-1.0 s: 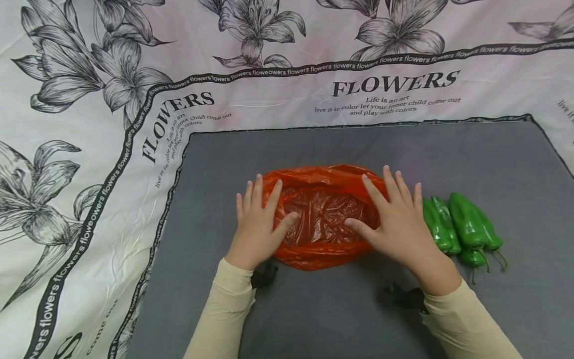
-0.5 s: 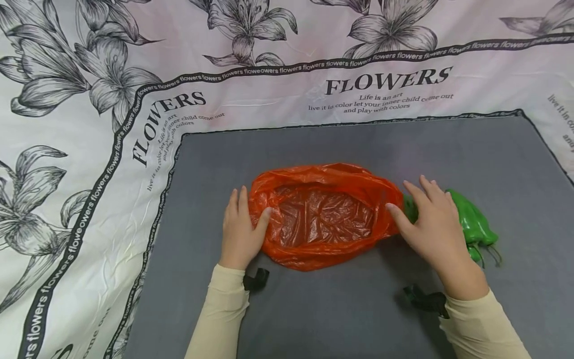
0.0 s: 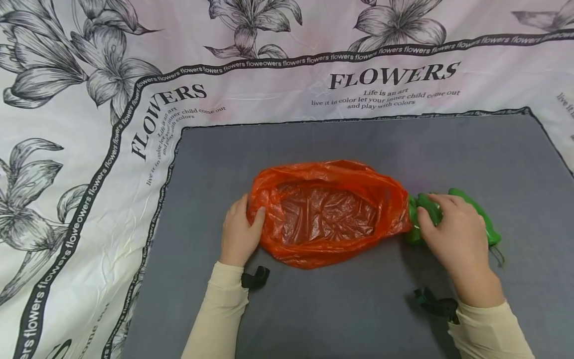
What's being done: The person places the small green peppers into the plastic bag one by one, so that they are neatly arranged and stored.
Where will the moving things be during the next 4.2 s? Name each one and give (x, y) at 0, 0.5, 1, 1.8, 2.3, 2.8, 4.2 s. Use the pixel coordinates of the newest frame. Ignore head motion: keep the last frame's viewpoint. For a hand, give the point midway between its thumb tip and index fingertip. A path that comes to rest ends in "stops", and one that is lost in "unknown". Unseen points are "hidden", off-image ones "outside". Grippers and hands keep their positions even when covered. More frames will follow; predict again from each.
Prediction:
small slim green pepper: (430, 212) (430, 212) (429, 212) (437, 197) (411, 184) (379, 188) (306, 204)
right hand: (427, 203) (429, 207) (427, 207) (437, 189) (411, 171) (378, 179) (305, 201)

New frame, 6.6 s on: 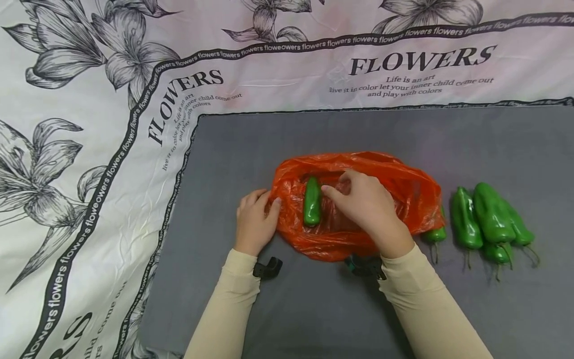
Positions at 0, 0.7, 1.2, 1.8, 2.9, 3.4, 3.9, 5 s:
medium green pepper: (436, 230) (436, 230) (436, 230) (436, 230) (436, 230) (436, 230) (436, 230) (437, 213)
right hand: (335, 188) (357, 186) (367, 182) (385, 174) (423, 172) (444, 175) (446, 191) (440, 204)

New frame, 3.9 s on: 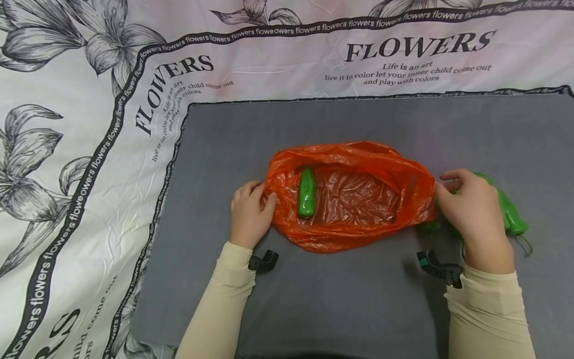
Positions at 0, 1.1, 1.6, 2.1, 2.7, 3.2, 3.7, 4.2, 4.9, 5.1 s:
medium green pepper: (431, 223) (434, 204) (440, 197) (449, 193) (456, 192) (457, 195) (436, 189) (412, 183) (372, 181) (364, 181)
right hand: (441, 181) (435, 195) (443, 191) (455, 191) (466, 181) (468, 180) (443, 174) (415, 168) (379, 166) (372, 166)

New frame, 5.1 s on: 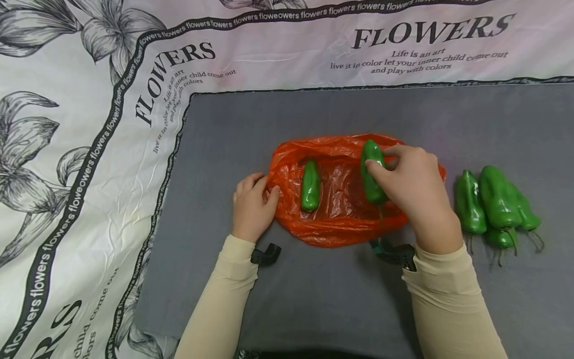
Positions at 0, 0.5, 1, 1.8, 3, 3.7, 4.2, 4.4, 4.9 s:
medium green pepper: (373, 173) (358, 172) (346, 177) (334, 183) (328, 183) stops
right hand: (379, 158) (363, 159) (349, 165) (335, 174) (331, 170) (335, 170) (341, 161) (344, 160) (356, 156)

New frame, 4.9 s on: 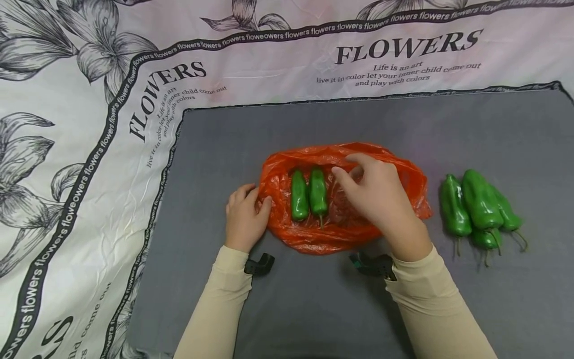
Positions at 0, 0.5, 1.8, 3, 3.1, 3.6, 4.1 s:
right hand: (341, 164) (370, 156) (417, 174) (464, 186) (467, 188) (481, 195) (487, 200)

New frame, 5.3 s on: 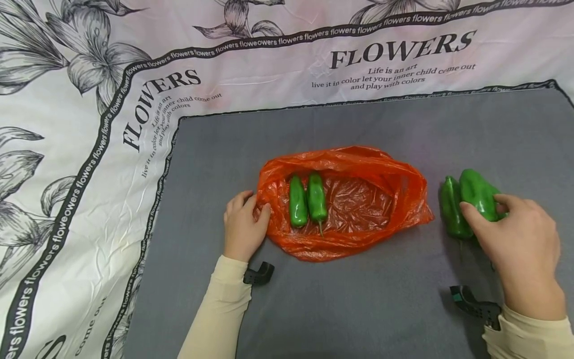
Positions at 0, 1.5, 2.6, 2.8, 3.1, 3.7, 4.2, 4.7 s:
large wide green pepper: (481, 198) (433, 178) (372, 175) (361, 177) (346, 184) (337, 198) stops
right hand: (479, 206) (436, 181) (373, 179) (362, 182) (349, 191) (342, 207) (344, 203) (340, 195)

